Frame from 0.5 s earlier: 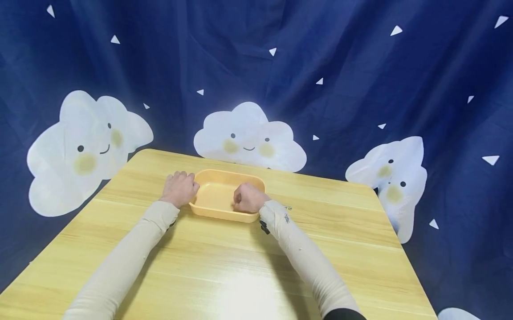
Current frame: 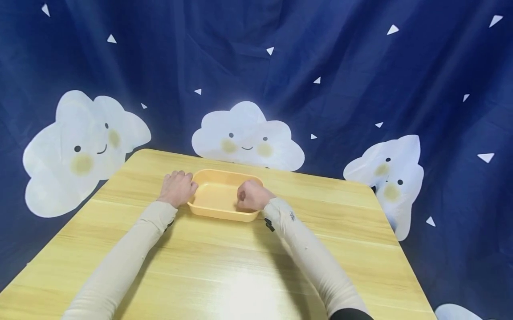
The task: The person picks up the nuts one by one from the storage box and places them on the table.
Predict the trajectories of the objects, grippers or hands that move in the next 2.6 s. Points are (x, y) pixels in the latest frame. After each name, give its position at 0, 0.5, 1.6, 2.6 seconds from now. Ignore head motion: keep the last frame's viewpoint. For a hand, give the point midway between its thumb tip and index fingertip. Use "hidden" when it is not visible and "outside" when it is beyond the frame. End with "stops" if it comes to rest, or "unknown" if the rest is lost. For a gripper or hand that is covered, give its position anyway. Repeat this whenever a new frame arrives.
small metal nut: (239, 204) (250, 198) (278, 198) (271, 210)
right hand: (237, 205) (249, 200) (277, 200) (272, 215)

